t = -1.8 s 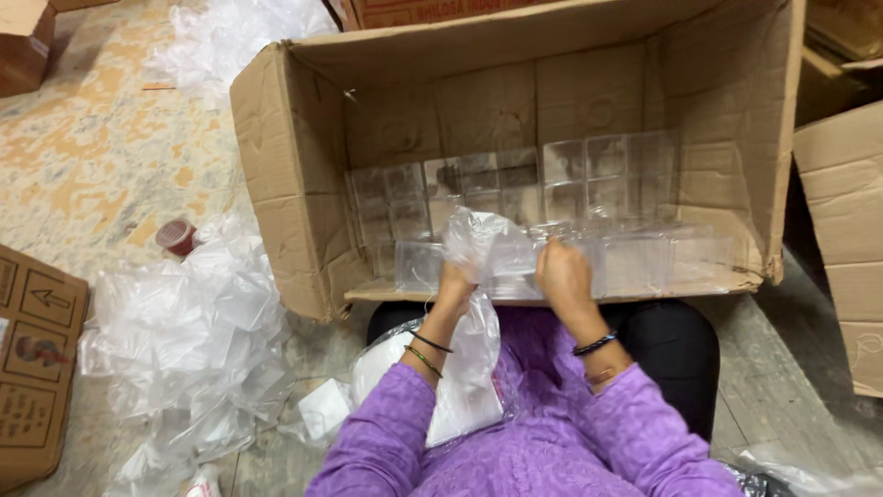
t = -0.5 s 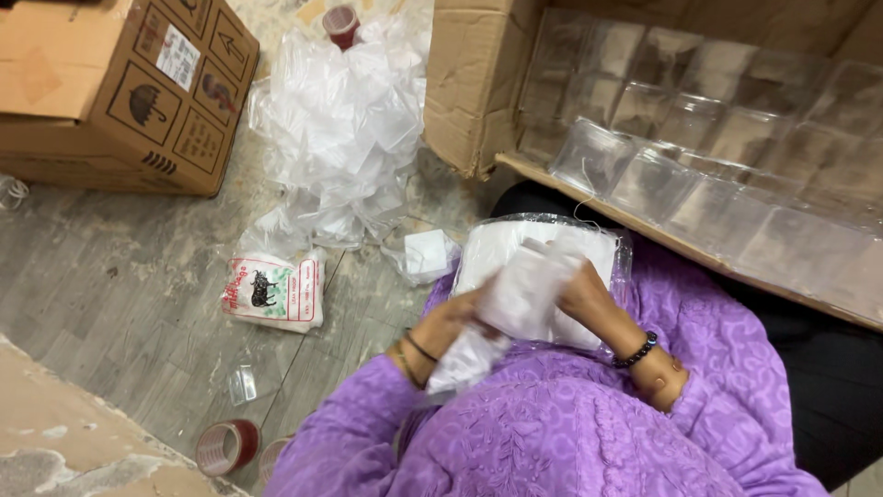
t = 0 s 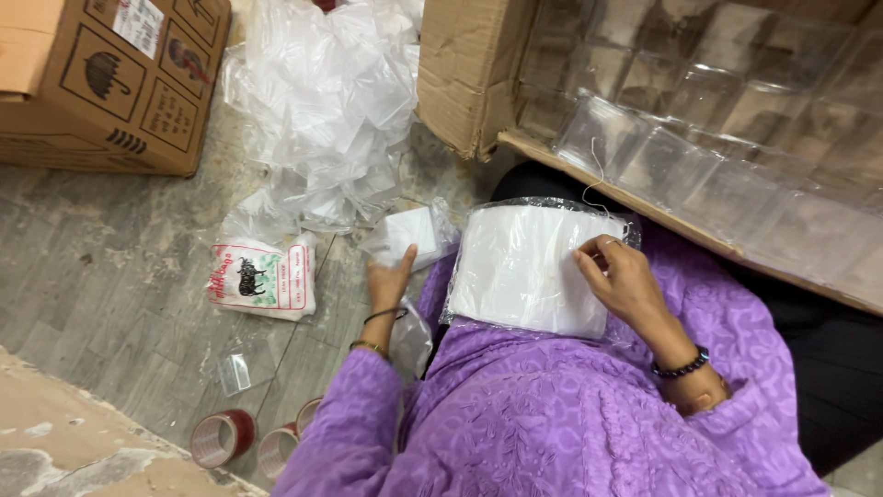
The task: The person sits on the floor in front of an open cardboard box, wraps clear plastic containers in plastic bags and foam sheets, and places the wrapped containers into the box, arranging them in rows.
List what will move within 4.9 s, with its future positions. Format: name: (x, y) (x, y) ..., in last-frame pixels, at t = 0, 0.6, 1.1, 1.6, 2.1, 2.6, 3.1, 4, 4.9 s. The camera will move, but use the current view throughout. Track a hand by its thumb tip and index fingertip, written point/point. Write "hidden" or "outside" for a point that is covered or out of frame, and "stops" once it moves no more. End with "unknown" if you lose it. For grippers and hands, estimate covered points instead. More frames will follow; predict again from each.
clear plastic container: (411, 235) (408, 201) stops
bunch of thin plastic bags: (410, 335) (430, 266) (461, 254) (445, 256) (448, 260) (443, 260) (520, 284) (742, 300) (704, 292)
packet of white sheets: (531, 269) (531, 260) (560, 274) (559, 265) (565, 274) stops
thin white string: (593, 186) (582, 186) (593, 191) (671, 269) (756, 395) (818, 448) outside outside outside
left hand: (418, 245)/(406, 252) (438, 198)/(441, 220) (557, 247)/(538, 208) (557, 256)/(530, 201) (558, 255)/(533, 205) (543, 251)/(516, 200) (579, 215)/(592, 219) (824, 262)/(816, 258) (788, 247)/(763, 254)
right hand: (573, 253)/(579, 252) (590, 213)/(592, 208) (615, 232)/(623, 220) (741, 287)/(742, 286) outside outside outside (807, 300)/(809, 292) (827, 266)/(821, 257)

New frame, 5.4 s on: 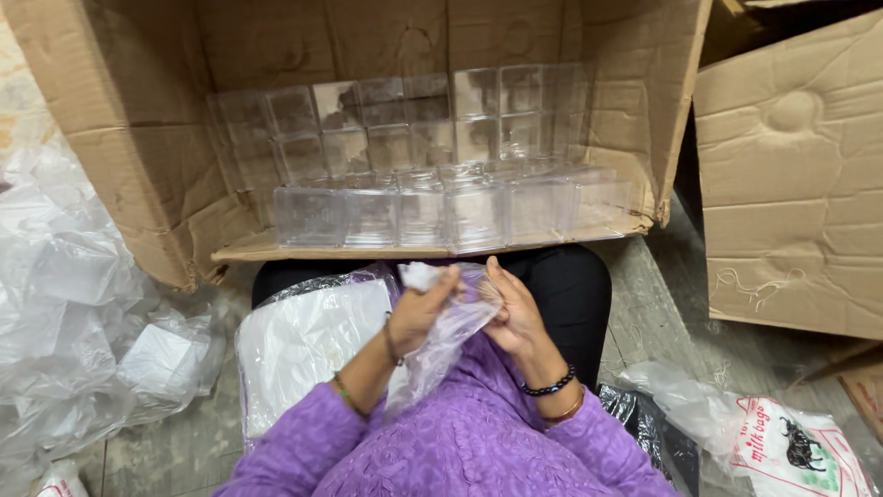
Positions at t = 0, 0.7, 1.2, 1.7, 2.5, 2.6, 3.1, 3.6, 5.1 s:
clear plastic container: (476, 217) (471, 211) (465, 232) (424, 327) (111, 305) (113, 298) hidden hidden hidden
bunch of thin plastic bags: (435, 338) (409, 271) (421, 295) (364, 379) (45, 400) (42, 399) (344, 335) (394, 299) (396, 298)
left hand: (456, 268)/(465, 284) (419, 202)/(436, 202) (432, 213)/(447, 208) (384, 302)/(424, 321) (94, 289)/(97, 347) (122, 303)/(85, 346) (312, 251)/(321, 234) (376, 213)/(396, 214) (421, 241)/(421, 237)
right hand: (496, 264)/(491, 280) (501, 194)/(504, 192) (509, 217)/(507, 230) (482, 255)/(471, 259) (391, 287)/(397, 282) (393, 289)/(399, 280) (351, 278)/(344, 262) (439, 241)/(437, 237) (447, 241)/(442, 233)

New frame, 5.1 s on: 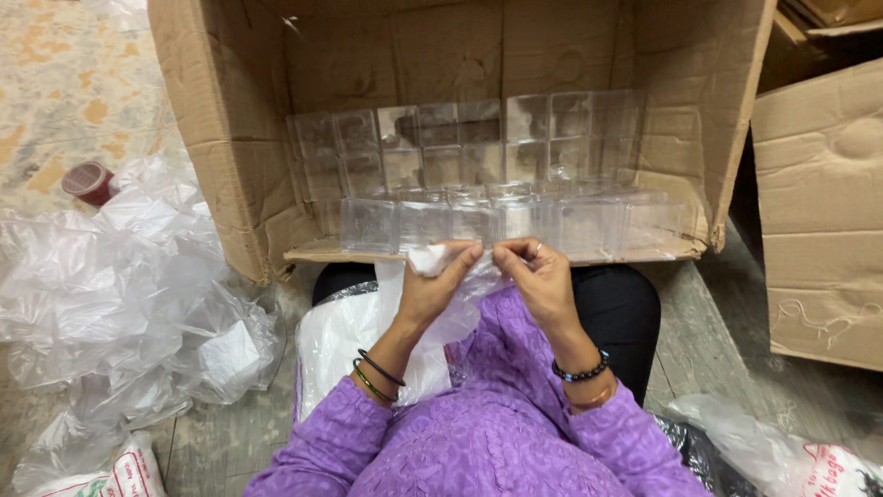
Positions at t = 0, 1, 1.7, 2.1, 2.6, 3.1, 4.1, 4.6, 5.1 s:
clear plastic container: (524, 221) (571, 238) (529, 278) (490, 377) (241, 318) (218, 359) stops
bunch of thin plastic bags: (448, 304) (508, 300) (467, 333) (427, 383) (223, 407) (285, 359) (411, 343) (413, 342) (422, 343)
left hand: (477, 251)/(476, 248) (536, 216)/(541, 217) (514, 256)/(526, 253) (457, 349)/(467, 346) (225, 316)/(226, 357) (248, 300)/(283, 290) (412, 275)/(409, 275) (418, 283)/(416, 295) (416, 286)/(423, 301)
right hand: (499, 253)/(494, 246) (606, 221)/(614, 214) (575, 260)/(562, 252) (508, 288)/(514, 281) (501, 248)/(542, 203) (418, 278)/(447, 217) (439, 267)/(435, 268) (441, 278)/(437, 280) (460, 278)/(459, 287)

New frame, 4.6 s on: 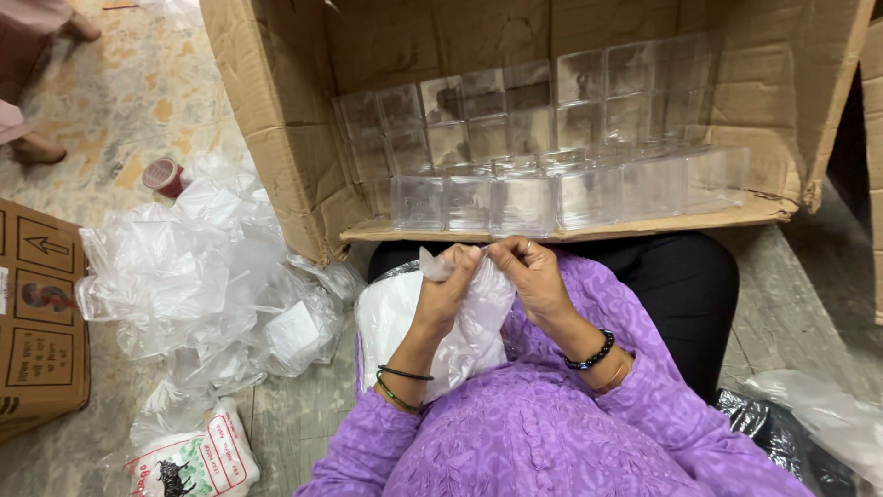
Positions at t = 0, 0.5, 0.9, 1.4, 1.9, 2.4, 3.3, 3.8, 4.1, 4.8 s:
clear plastic container: (521, 206) (521, 206) (521, 206) (513, 240) (504, 329) (301, 322) (294, 312) stops
clear plastic container: hidden hidden hidden hidden hidden (390, 112) (407, 110) (351, 169) (404, 206) (421, 197)
clear plastic container: hidden hidden hidden hidden hidden (366, 115) (366, 115) (366, 115) (373, 113) (495, 195)
bunch of thin plastic bags: (472, 315) (480, 316) (467, 297) (488, 303) (437, 405) (302, 381) (385, 299) (394, 233) (382, 269) (363, 249)
left hand: (474, 256)/(473, 268) (472, 260)/(479, 275) (460, 243)/(474, 235) (479, 225)/(486, 230) (488, 310)/(505, 327) (280, 307)/(273, 340) (414, 267)/(417, 275) (377, 196)/(359, 188) (416, 231)/(389, 211) (438, 205)/(417, 173)
right hand: (498, 251)/(493, 253) (516, 250)/(516, 259) (555, 224)/(554, 219) (539, 220)/(547, 235) (459, 262)/(464, 266) (456, 242)/(459, 241) (411, 131)/(415, 102) (365, 148)/(361, 145) (372, 128)/(379, 102) (526, 204)/(537, 175)

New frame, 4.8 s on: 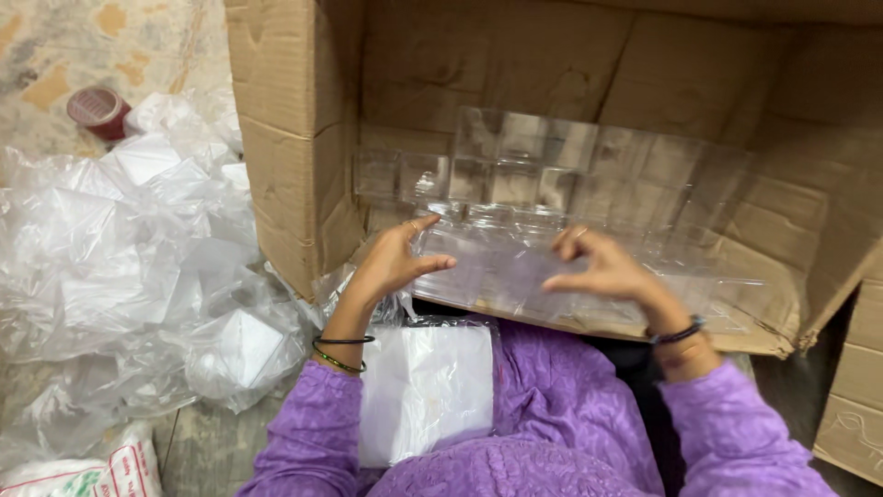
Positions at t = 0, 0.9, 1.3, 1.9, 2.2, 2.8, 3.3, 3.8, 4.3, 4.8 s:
clear plastic container: (444, 262) (446, 266) (449, 267) (450, 266) (440, 266) (446, 268) (445, 274) (432, 265) (432, 263) (426, 272)
clear plastic container: (479, 135) (510, 126) (592, 296) (576, 296) (568, 296) stops
clear plastic container: hidden hidden (529, 139) (517, 138) (556, 130) (643, 300) (634, 303) (626, 306) stops
clear plastic container: hidden hidden hidden hidden hidden (574, 145) (564, 147) (724, 292) (681, 310) (681, 310)
bunch of thin plastic bags: (352, 293) (387, 297) (396, 284) (398, 284) (398, 280) (397, 280) (396, 290) (382, 297) (386, 294) (388, 302)
left hand: (453, 266)/(431, 214) (434, 267)/(410, 236) (431, 263)/(407, 237) (435, 263)/(411, 233) (430, 268)/(410, 238) (426, 261)/(405, 237) (426, 269)/(404, 240) (409, 261)/(393, 237) (406, 261)/(391, 238) (403, 269)/(390, 243)
right hand: (548, 287)/(566, 258) (515, 143)/(540, 109) (599, 305)/(614, 270) (509, 157)/(518, 122) (556, 143)/(581, 103) (643, 272)/(657, 230) (550, 155)/(560, 110) (743, 310)/(780, 262) (667, 197)/(684, 165) (598, 168)/(607, 139)

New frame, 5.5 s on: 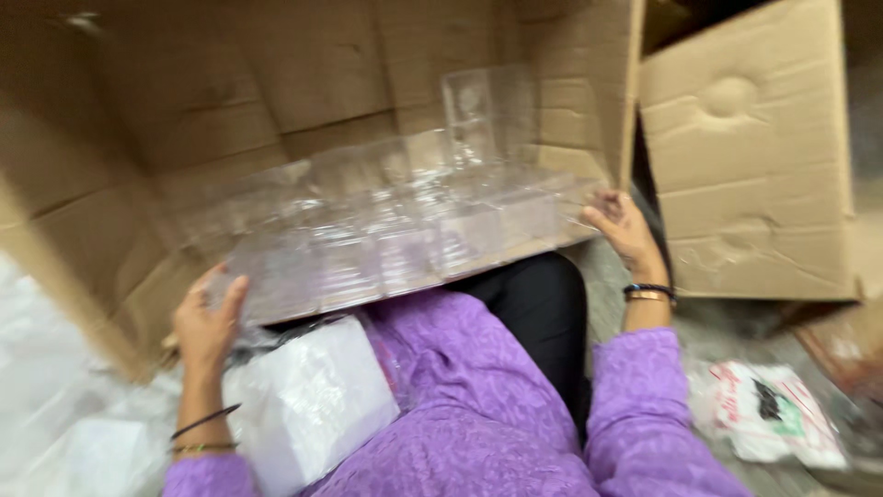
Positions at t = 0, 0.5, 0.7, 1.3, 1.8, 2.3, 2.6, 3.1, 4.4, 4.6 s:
clear plastic container: (273, 280) (267, 293) (267, 293) (267, 293) (267, 293) (267, 293) (267, 293) (267, 293) (289, 354) (288, 352)
clear plastic container: (579, 207) (559, 244) (543, 272) (543, 272) (543, 272) (543, 272) (543, 272) (543, 272) hidden hidden
bunch of thin plastic bags: (241, 331) (250, 351) (283, 351) (306, 389) (315, 391) (322, 410) (309, 381) (319, 381) (308, 401) (312, 405)
left hand: (242, 282)/(221, 268) (252, 312)/(245, 293) (229, 320)/(255, 305) (255, 346)/(258, 343) (239, 341)/(260, 357) (275, 332)/(275, 332) (287, 348)/(278, 344) (290, 360)/(304, 360) (244, 340)/(252, 352) (245, 348)/(259, 350)
right hand: (589, 213)/(598, 194) (455, 250)/(455, 239) (294, 357)/(284, 312) (325, 332)/(331, 335) (316, 307)/(313, 319) (315, 324)/(312, 322) (322, 326)/(317, 323) (326, 328)/(322, 327) (315, 316)/(316, 322) (308, 315)/(323, 322)

